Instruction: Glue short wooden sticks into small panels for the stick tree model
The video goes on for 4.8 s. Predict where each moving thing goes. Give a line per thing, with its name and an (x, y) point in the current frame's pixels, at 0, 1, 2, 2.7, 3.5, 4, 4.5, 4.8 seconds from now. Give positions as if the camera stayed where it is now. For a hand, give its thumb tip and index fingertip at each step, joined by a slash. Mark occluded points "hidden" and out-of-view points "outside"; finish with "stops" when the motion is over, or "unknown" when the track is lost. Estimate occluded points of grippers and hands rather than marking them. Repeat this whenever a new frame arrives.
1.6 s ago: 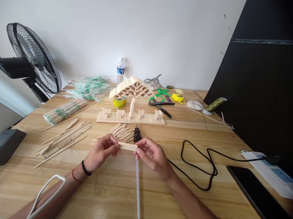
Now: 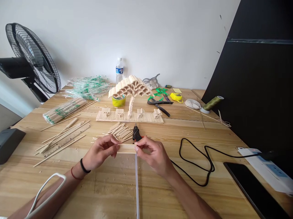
small panel of glued wooden sticks: (126, 148) (127, 146) (128, 144) (130, 140) (130, 141) (128, 142) stops
left hand: (122, 146)/(117, 148) (123, 142)/(122, 144) (123, 144)/(120, 146) (120, 139)/(117, 142) (114, 133)/(107, 149) (122, 142)/(117, 145) (123, 144)/(119, 144) (122, 145)/(118, 145)
right hand: (135, 147)/(137, 150) (135, 144)/(136, 147) (134, 145)/(135, 145) (138, 141)/(139, 142) (138, 140)/(139, 142) (134, 144)/(135, 144) stops

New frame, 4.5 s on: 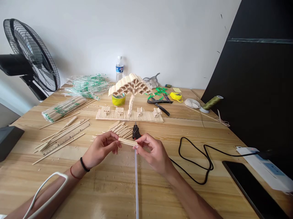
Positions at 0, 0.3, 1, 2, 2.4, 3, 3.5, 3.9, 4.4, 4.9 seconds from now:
left hand: (123, 142)/(119, 142) (122, 143)/(117, 143) (123, 144)/(118, 143) (122, 143)/(118, 155) (125, 146)/(119, 155) (122, 143)/(118, 146) (122, 140)/(117, 143) (121, 139)/(117, 142) (125, 153)/(132, 139) (127, 162)/(129, 132)
right hand: (134, 144)/(137, 145) (134, 144)/(135, 144) (135, 146)/(137, 145) (134, 144)/(137, 154) (136, 146)/(143, 154) (134, 147)/(140, 156) (134, 145)/(138, 154) (132, 149)/(135, 158) (127, 158)/(128, 134) (128, 159)/(126, 138)

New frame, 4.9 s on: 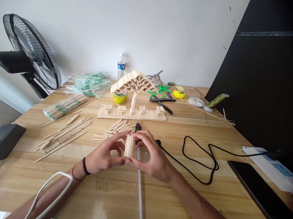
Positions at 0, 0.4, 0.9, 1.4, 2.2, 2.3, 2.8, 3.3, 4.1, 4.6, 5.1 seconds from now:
left hand: (130, 161)/(132, 131) (129, 158)/(133, 134) (130, 159)/(133, 137) (129, 158)/(130, 132) (129, 161)/(131, 138) (129, 161)/(131, 138) (132, 161)/(129, 138) (123, 140)/(122, 142) (125, 144)/(121, 145) (123, 144)/(119, 147) (124, 145)/(125, 145)
right hand: (131, 158)/(129, 137) (131, 156)/(132, 132) (128, 160)/(132, 136) (129, 157)/(131, 135) (131, 163)/(131, 139) (131, 163)/(131, 139) (132, 160)/(129, 137) (137, 145)/(135, 141) (137, 142)/(139, 144) (137, 142)/(137, 142) (139, 144)/(141, 149)

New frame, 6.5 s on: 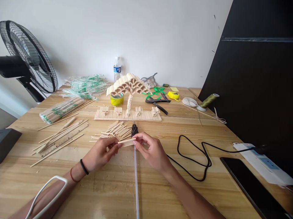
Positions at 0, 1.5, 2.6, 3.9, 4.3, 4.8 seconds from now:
right hand: (134, 141)/(133, 141) (135, 140)/(133, 143) (135, 141)/(134, 145) (140, 139)/(145, 147) (139, 139)/(145, 149) (134, 140)/(137, 148)

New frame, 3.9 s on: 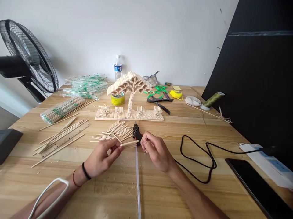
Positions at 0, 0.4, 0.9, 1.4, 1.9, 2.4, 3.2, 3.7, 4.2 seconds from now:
left hand: (122, 146)/(116, 155) (122, 145)/(115, 154) (120, 141)/(114, 152) (121, 141)/(116, 152) (122, 143)/(118, 154) (119, 139)/(113, 150) (121, 140)/(115, 152) (122, 141)/(120, 144) (120, 141)/(119, 146)
right hand: (142, 139)/(146, 148) (141, 139)/(146, 150) (135, 141)/(139, 149) (134, 144)/(138, 151) (136, 148)/(139, 154) (139, 138)/(141, 146) (135, 141)/(135, 143) stops

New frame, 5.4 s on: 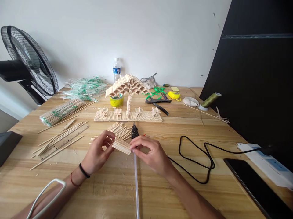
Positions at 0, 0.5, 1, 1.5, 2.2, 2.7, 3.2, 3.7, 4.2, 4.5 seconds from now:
small panel of glued wooden sticks: (122, 146) (123, 145) (124, 145) (123, 144) (119, 141) (118, 102) (118, 100) (119, 98) stops
left hand: (116, 142)/(115, 140) (123, 149)/(117, 139) (122, 146)/(117, 141) (121, 144)/(121, 138) (123, 149)/(120, 129) (122, 109)/(117, 102) unknown
right hand: (133, 147)/(130, 152) (135, 146)/(132, 148) (135, 147)/(133, 146) (133, 149)/(130, 147) (128, 151)/(125, 152) (128, 150)/(126, 155) stops

